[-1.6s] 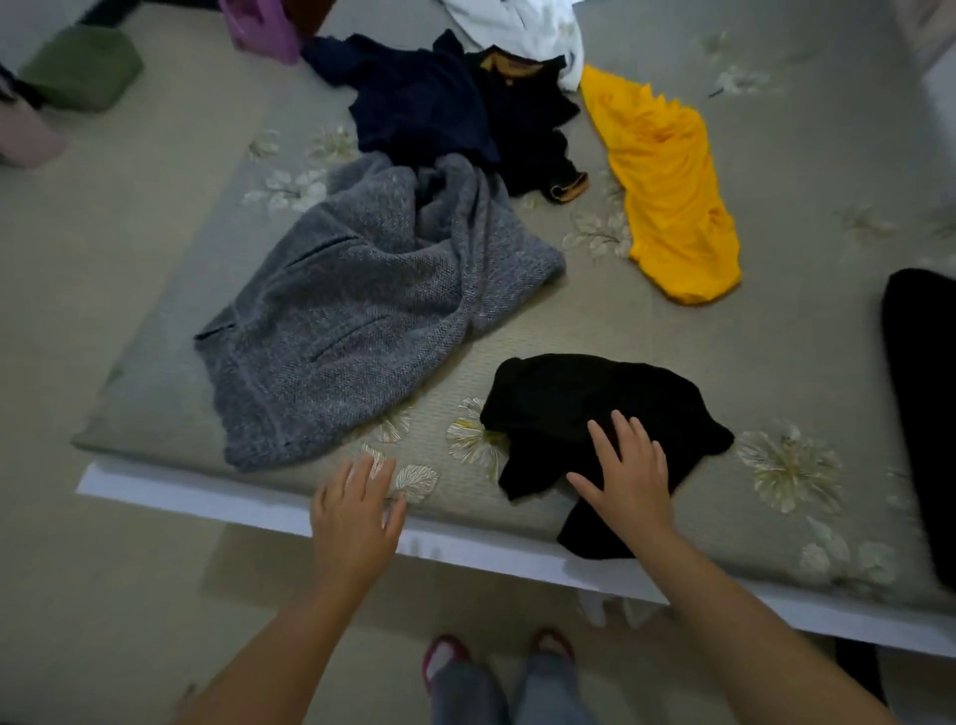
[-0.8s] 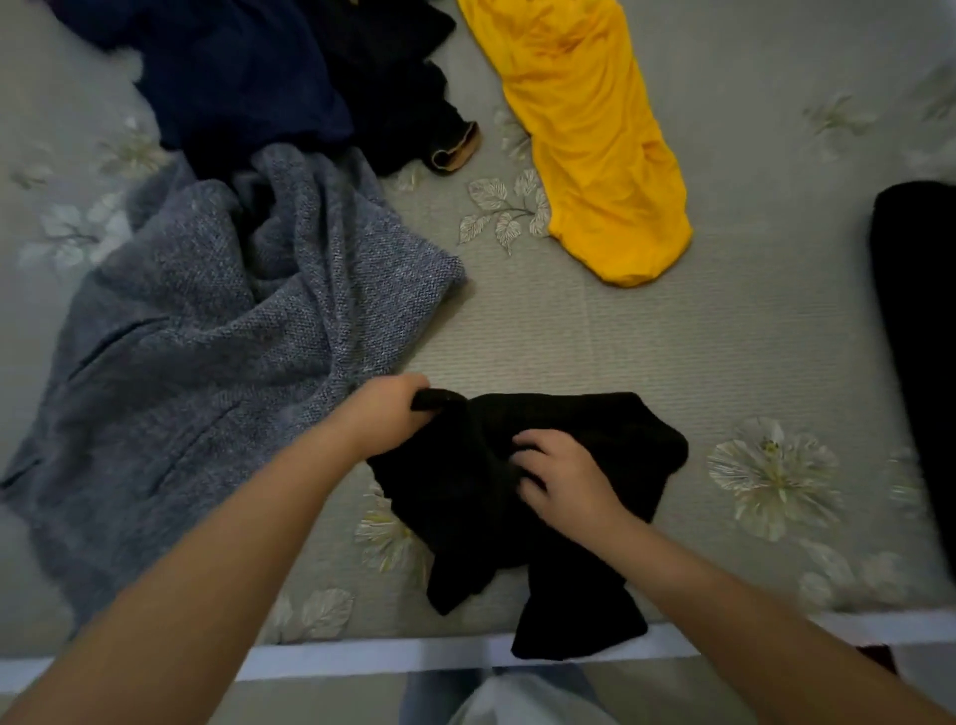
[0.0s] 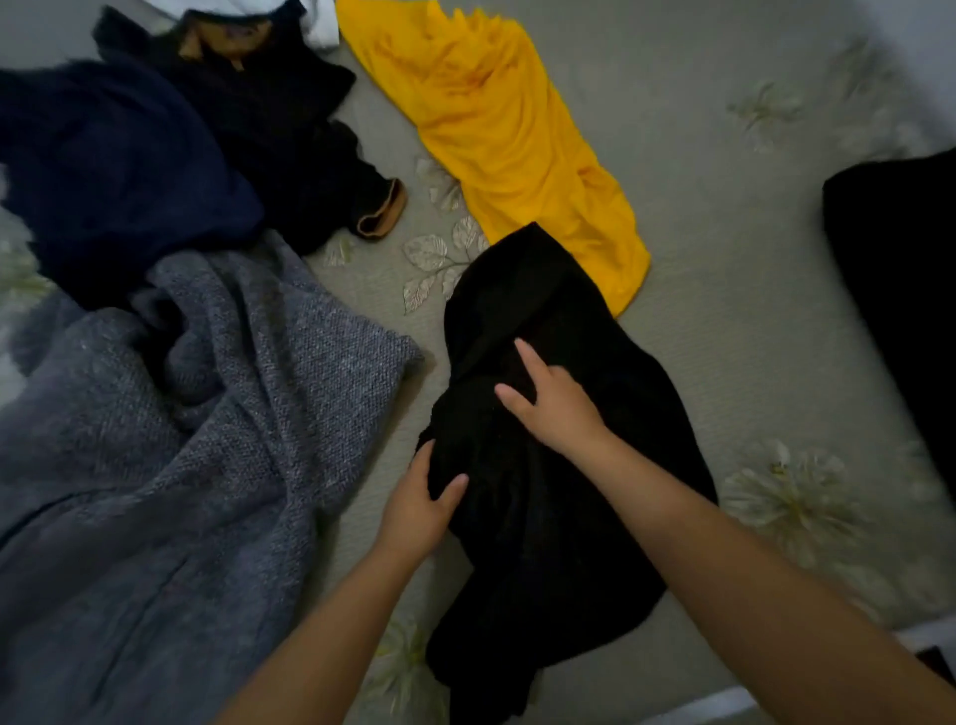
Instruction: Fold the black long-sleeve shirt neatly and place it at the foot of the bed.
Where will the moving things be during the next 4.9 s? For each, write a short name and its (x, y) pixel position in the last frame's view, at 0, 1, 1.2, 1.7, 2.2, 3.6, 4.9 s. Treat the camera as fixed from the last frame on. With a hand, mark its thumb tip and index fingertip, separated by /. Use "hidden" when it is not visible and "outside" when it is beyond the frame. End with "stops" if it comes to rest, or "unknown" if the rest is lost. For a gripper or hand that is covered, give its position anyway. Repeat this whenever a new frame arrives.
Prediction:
black long-sleeve shirt: (553, 486) (748, 533) (742, 528) (578, 544) (575, 551) hidden hidden
left hand: (465, 470)/(440, 432) (672, 540)/(674, 475) (663, 498)/(659, 422) (435, 630)/(418, 606) (485, 461)/(452, 433) unknown
right hand: (496, 383)/(517, 335) (862, 493)/(851, 430) (793, 432)/(722, 392) (745, 368)/(747, 369) (741, 382)/(735, 392) unknown

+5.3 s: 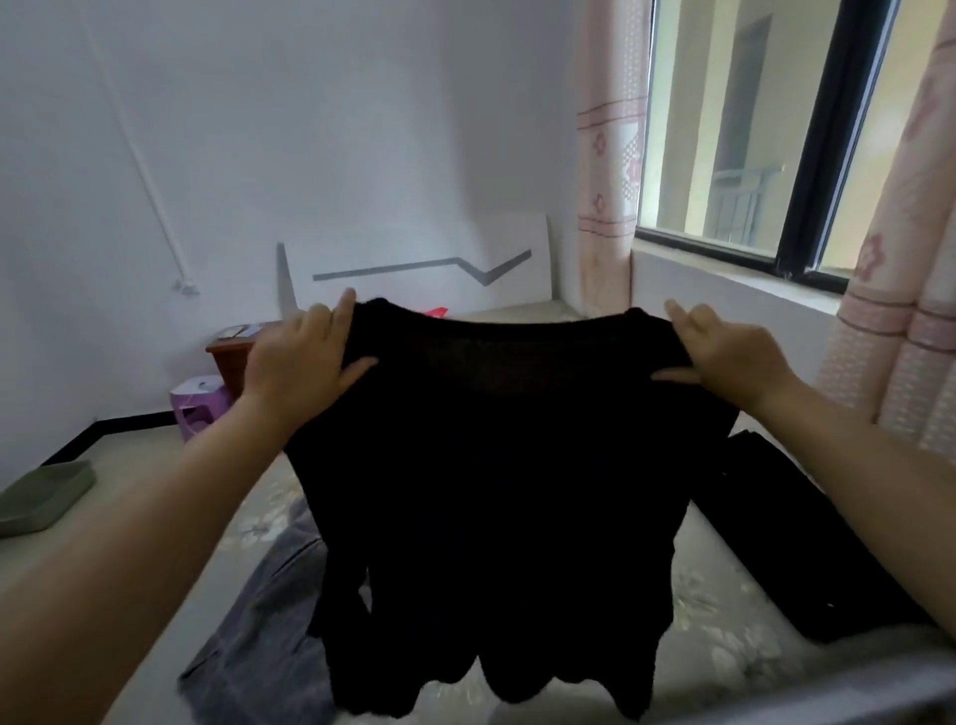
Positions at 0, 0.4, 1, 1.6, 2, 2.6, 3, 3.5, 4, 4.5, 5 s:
black long-sleeve shirt: (500, 493) (500, 521) (486, 561) (538, 596) (532, 575) (513, 534) (520, 487) (539, 501) (548, 532) (535, 542) (547, 560)
left hand: (372, 349)/(337, 294) (369, 406)/(340, 351) (384, 447)/(365, 408) (474, 574)/(459, 573) (434, 546)/(446, 515) (445, 483)/(429, 465) (412, 380)/(398, 334) (444, 370)/(416, 328) (476, 496)/(460, 460) (480, 476)/(469, 456) (537, 520)/(524, 518)
right hand: (636, 359)/(657, 311) (651, 464)/(659, 394) (600, 452)/(606, 450) (607, 568)/(596, 555) (573, 522)/(551, 500) (577, 459)/(579, 454) (648, 359)/(643, 321) (645, 340)/(639, 278) (589, 464)/(588, 430) (567, 468)/(573, 442) (618, 505)/(635, 510)

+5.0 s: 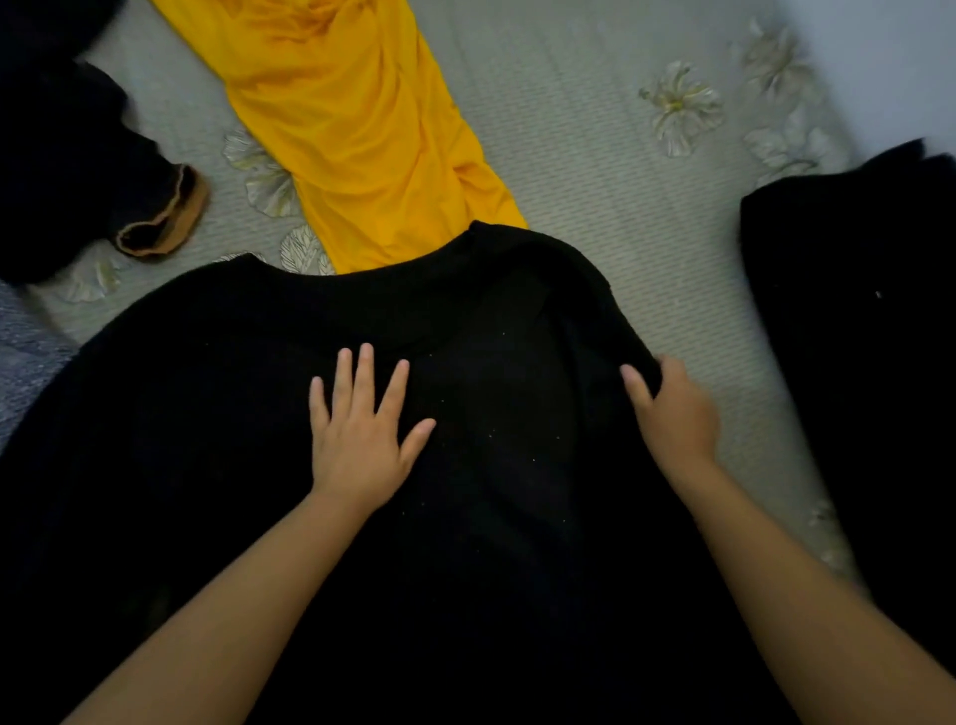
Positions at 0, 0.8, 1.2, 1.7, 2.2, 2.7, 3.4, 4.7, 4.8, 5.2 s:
black long-sleeve shirt: (448, 523) (457, 565) (487, 528) (525, 533) (509, 520) (486, 585) (389, 624) (445, 488) (436, 501) (447, 559)
left hand: (425, 417)/(390, 379) (550, 470)/(530, 406) (570, 491)/(558, 426) (571, 493)/(559, 427) (574, 493)/(561, 424) (541, 490)/(523, 419) (132, 671)/(96, 603) (328, 360)/(300, 315) (310, 388)/(283, 332) (94, 715)/(9, 678)
right hand: (630, 367)/(657, 369) (700, 526)/(762, 483) (737, 584)/(800, 547) outside (904, 486)/outside (800, 367)/(875, 297) (459, 559)/(434, 484) (534, 373)/(543, 331) (525, 407)/(533, 376) (482, 515)/(495, 459)

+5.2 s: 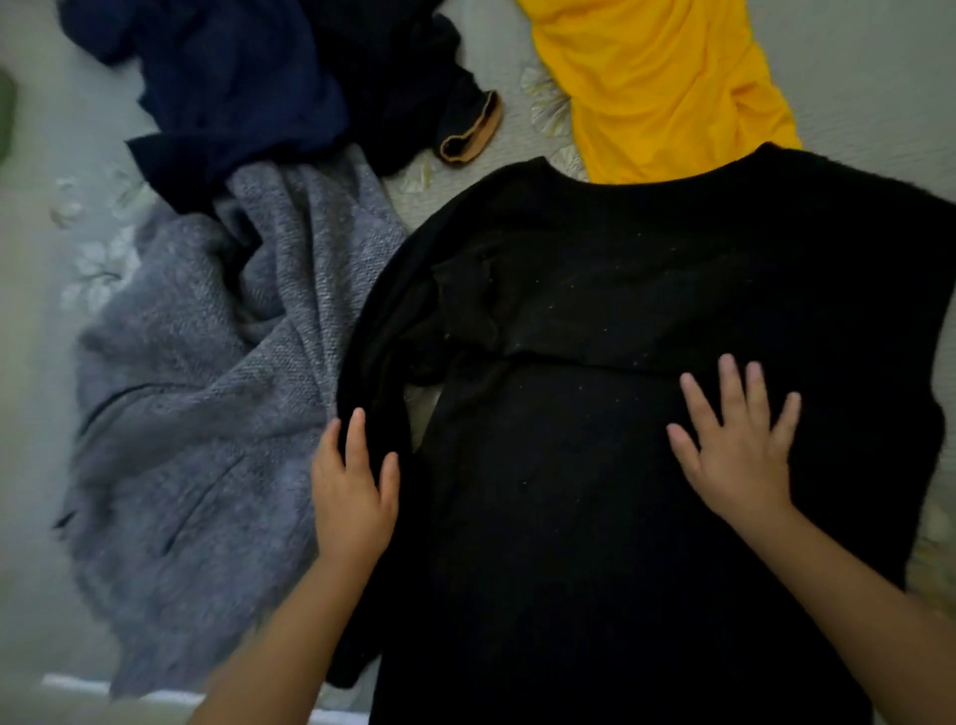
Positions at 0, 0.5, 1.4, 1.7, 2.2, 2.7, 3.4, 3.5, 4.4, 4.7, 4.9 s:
black long-sleeve shirt: (635, 448) (581, 503) (488, 517) (470, 513) (512, 512) (684, 501) (668, 421) (666, 411) (635, 398) (630, 416) (634, 442)
left hand: (391, 448)/(354, 410) (264, 476)/(217, 425) (166, 531)/(157, 489) (188, 520)/(145, 485) (227, 472)/(140, 430) (803, 309)/(819, 166) (520, 246)/(506, 201) (495, 234)/(481, 183) (556, 293)/(518, 284) (547, 318)/(521, 281) (535, 381)/(516, 331)
right hand: (671, 433)/(696, 389) (564, 539)/(584, 479) (427, 489)/(457, 442) (425, 491)/(461, 444) (450, 499)/(466, 443) (860, 480)/(886, 435) (851, 284)/(897, 252) (854, 271)/(892, 258) (778, 313)/(812, 295) (797, 329)/(821, 286) (815, 467)/(851, 436)

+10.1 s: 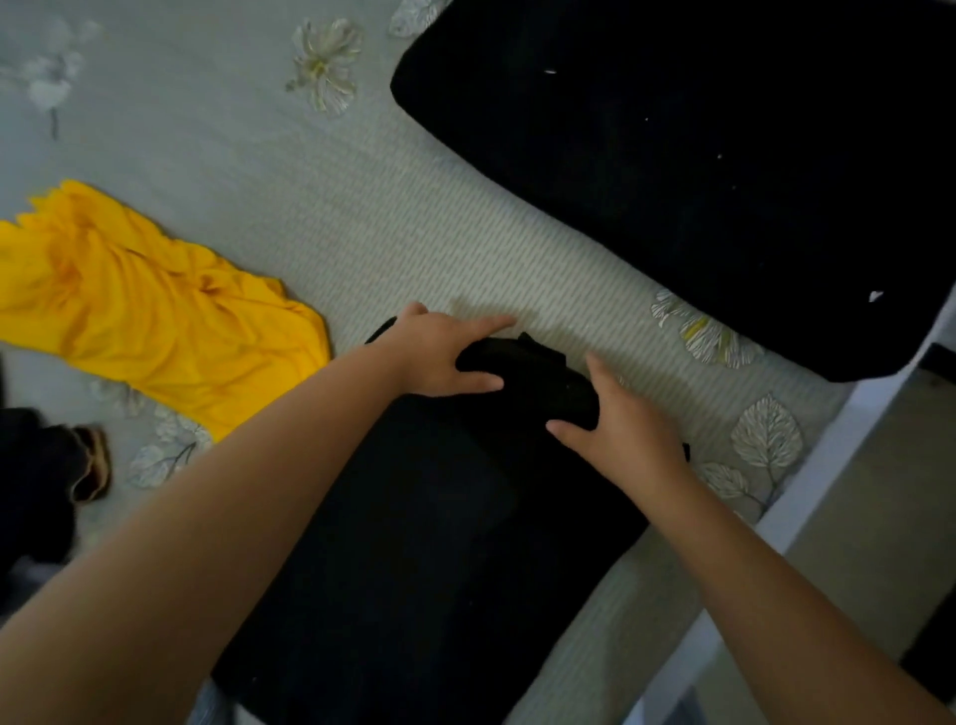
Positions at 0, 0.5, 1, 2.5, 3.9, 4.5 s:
black long-sleeve shirt: (448, 538) (329, 718) (305, 691) outside (783, 110) (769, 29)
left hand: (505, 375)/(515, 306) (196, 723)/(289, 518) outside/(229, 633) (358, 713)/(306, 616) (589, 55)/outside (623, 227)/(582, 179)
right hand: (544, 413)/(589, 331) (301, 681)/(326, 570) outside outside/(552, 662) (935, 151)/outside (796, 205)/(824, 136)

